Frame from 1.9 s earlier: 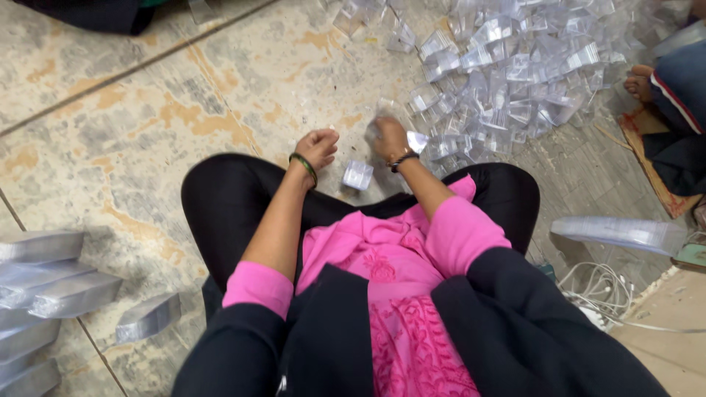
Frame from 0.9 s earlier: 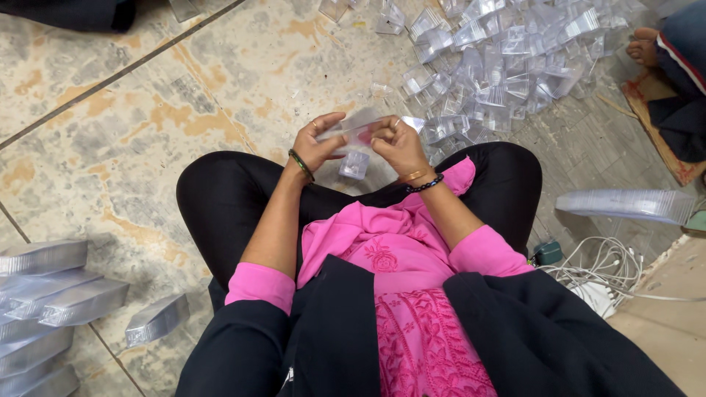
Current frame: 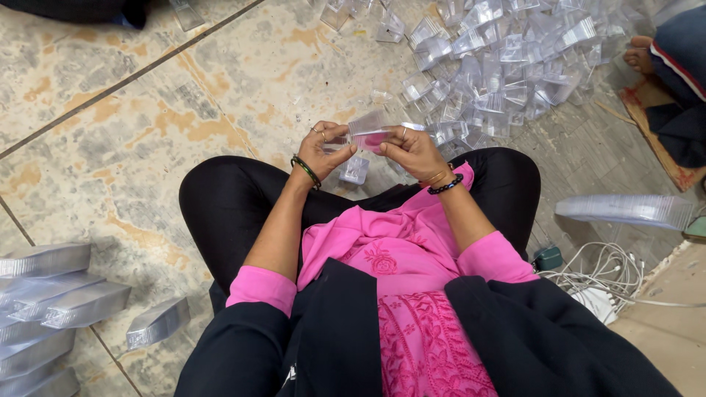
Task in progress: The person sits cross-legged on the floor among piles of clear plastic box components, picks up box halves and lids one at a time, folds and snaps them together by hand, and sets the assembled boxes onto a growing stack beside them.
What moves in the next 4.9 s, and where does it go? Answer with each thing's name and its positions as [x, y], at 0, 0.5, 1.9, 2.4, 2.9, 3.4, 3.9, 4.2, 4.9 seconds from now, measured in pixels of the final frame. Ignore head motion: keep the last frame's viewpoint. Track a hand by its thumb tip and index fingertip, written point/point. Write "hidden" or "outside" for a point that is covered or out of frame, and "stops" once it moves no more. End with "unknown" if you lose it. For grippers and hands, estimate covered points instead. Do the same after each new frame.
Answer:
bunch of clear plastic box halves: [360, 132] [361, 125] [370, 151] [365, 148] [353, 146] [337, 166] [321, 161] [311, 148] [366, 174]
clear plastic box piece: hidden hidden hidden hidden hidden [412, 160] [441, 173] [652, 232] [507, 221]
left hand: [354, 149]/[350, 129] [342, 140]/[339, 122] [357, 181]/[361, 159] [351, 172]/[357, 151] [329, 156]/[343, 137] [325, 159]/[341, 149] [302, 148]/[325, 139] [298, 134]/[311, 125] [367, 151]/[371, 148]
right hand: [384, 147]/[376, 137] [394, 135]/[390, 125] [392, 145]/[386, 138] [395, 136]/[394, 130] [402, 130]/[401, 124] [413, 149]/[413, 125] [447, 155]/[443, 148] [676, 215]/[674, 207] [524, 189]/[525, 178]

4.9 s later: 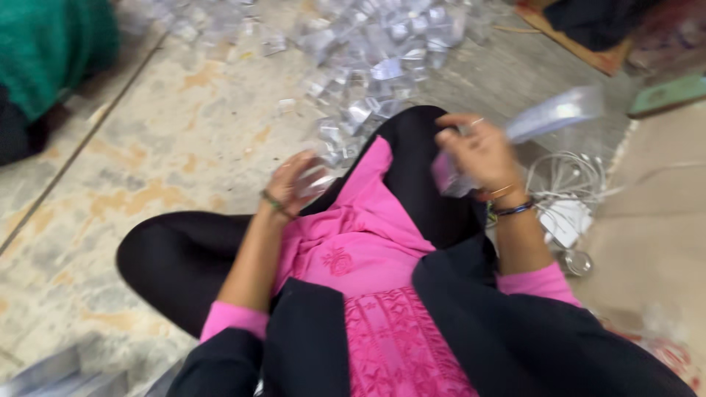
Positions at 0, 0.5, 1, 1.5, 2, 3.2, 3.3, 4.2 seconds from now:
bunch of clear plastic box halves: [313, 180] [333, 169] [329, 180] [312, 193] [329, 166] [304, 174] [315, 171] [321, 169]
clear plastic box piece: [452, 171] [401, 129] [360, 135] [351, 142] [340, 152] [573, 112] [488, 124] hidden
left hand: [303, 159]/[309, 154] [353, 173]/[343, 154] [321, 155]/[330, 151] [315, 174]/[316, 166] [329, 171]/[327, 160] [304, 176]/[304, 153] [313, 182]/[312, 151] [295, 158]/[330, 163]
right hand: [453, 136]/[452, 125] [422, 103]/[423, 103] [365, 141]/[372, 113] [364, 143]/[362, 120] [352, 159]/[346, 136] [565, 101]/[575, 99] [504, 115]/[507, 97] [338, 182]/[330, 156]

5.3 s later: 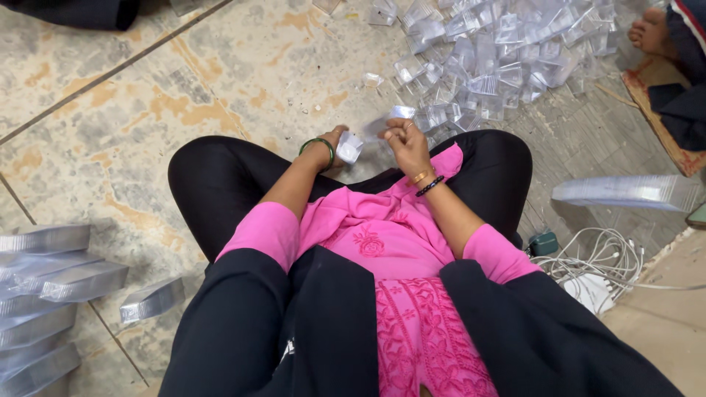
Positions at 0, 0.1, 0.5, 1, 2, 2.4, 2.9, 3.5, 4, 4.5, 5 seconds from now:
bunch of clear plastic box halves: hidden hidden hidden [350, 111] [330, 127] [339, 121] [356, 122] [355, 120] [359, 114] [352, 114] [345, 127]
left hand: [349, 168]/[348, 123] [350, 167]/[348, 129] [321, 159]/[322, 138] [334, 112]/[320, 95] [334, 106]/[331, 103] [343, 105]/[341, 97] [354, 108]/[358, 101] [361, 112]/[358, 102] [357, 108]/[355, 100] [346, 99]/[348, 101] [353, 107]/[351, 103]
right hand: [382, 133]/[383, 122] [376, 142]/[373, 131] [380, 121]/[378, 117] [349, 106]/[347, 100] [391, 71]/[401, 66] [374, 98]/[367, 96] [377, 115]/[367, 114] [370, 124]/[366, 119] [378, 116]/[377, 107] [384, 111]/[385, 102] [377, 117]/[386, 114]

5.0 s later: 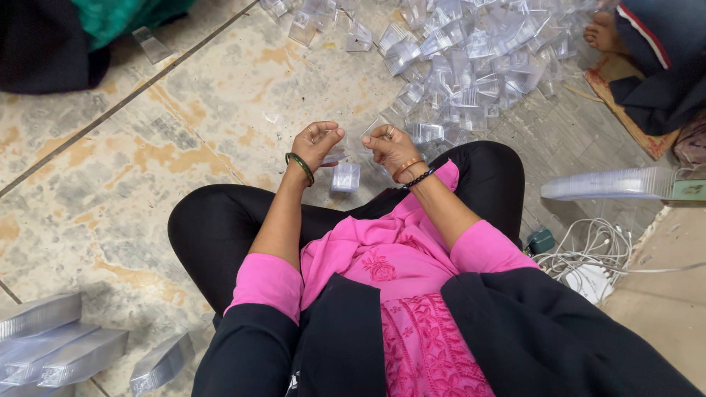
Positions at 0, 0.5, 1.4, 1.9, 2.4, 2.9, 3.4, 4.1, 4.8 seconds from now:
bunch of clear plastic box halves: [334, 152] [330, 152] [297, 159] [298, 170] [398, 203] [370, 217] [369, 216] [345, 218] [355, 204]
clear plastic box piece: [375, 149] [392, 168] [653, 194] [631, 202] hidden hidden hidden [500, 140] [595, 171]
left hand: [341, 132]/[337, 127] [337, 131]/[334, 127] [302, 134]/[300, 132] [305, 145]/[305, 143] [414, 206]/[402, 190] [369, 196]/[380, 197] [373, 198]/[379, 201] [345, 190]/[355, 193] [353, 179]/[365, 184]
right hand: [364, 138]/[373, 134] [381, 137]/[378, 135] [667, 184]/[650, 179] [657, 170]/[640, 178] [434, 138]/[423, 155] [454, 151]/[442, 149] [391, 189]/[378, 183] [503, 144]/[500, 134] [584, 167]/[605, 155]

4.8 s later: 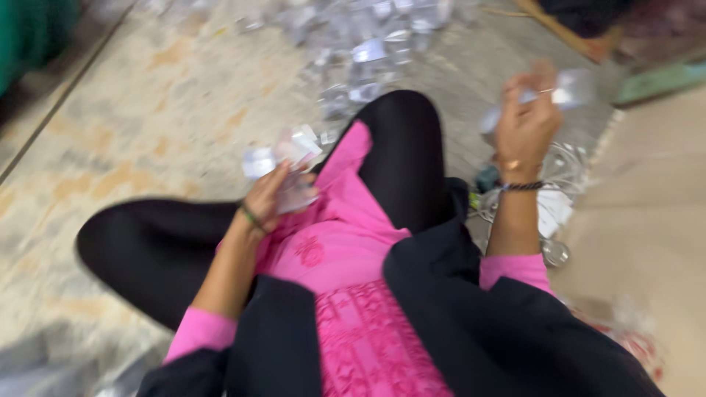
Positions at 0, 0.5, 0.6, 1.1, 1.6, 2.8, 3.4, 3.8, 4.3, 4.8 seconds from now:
short stack of clear plastic box halves: [259, 163] [259, 163] [259, 163] [259, 163] [269, 157] [267, 150] stops
bunch of clear plastic box halves: [296, 187] [287, 183] [289, 181] [225, 146] hidden hidden hidden hidden hidden hidden
clear plastic box piece: [518, 94] [309, 142] [313, 146] [293, 119] hidden hidden hidden hidden hidden hidden
nested clear plastic box halves: hidden hidden hidden hidden hidden [253, 139] [241, 130] [253, 127] [263, 129] [268, 140]
left hand: [285, 163]/[303, 165] [257, 153]/[296, 158] [257, 153]/[297, 157] [246, 146]/[234, 127] [290, 183]/[282, 148] [246, 119]/[241, 109] [225, 113]/[235, 110] [214, 111]/[250, 109] [252, 118]/[257, 109] [262, 122]/[266, 115]
right hand: [506, 92]/[524, 74] [322, 141]/[312, 147] [323, 147]/[312, 156] [302, 145]/[296, 134] [287, 171]/[279, 160] [321, 43]/[318, 38] [333, 68]/[332, 56] [339, 52]/[340, 50] [337, 61]/[340, 57] [317, 80]/[315, 74]

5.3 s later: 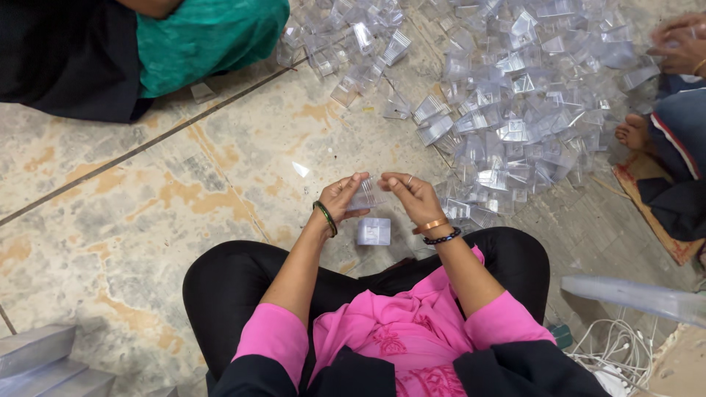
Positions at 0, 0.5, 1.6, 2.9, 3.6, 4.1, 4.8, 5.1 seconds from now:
nested clear plastic box halves: [362, 195] [366, 198] [379, 178] [385, 198] [382, 198] [382, 191] [360, 177] [360, 176]
clear plastic box half: [381, 190] hidden hidden hidden hidden hidden [394, 196] [394, 194]
left hand: [356, 175]/[368, 176] [365, 181]/[371, 178] [370, 194]/[366, 171] [357, 192]/[363, 199] [365, 210]/[363, 198] [359, 205]/[356, 195] [349, 186]/[344, 179] [351, 187]/[346, 180]
right hand: [391, 184]/[383, 177] [379, 200]/[374, 194] [392, 190]/[392, 172] [399, 219]/[398, 210] [398, 219]/[394, 200] [408, 206]/[402, 196] [401, 194]/[401, 184] [400, 193]/[399, 185]

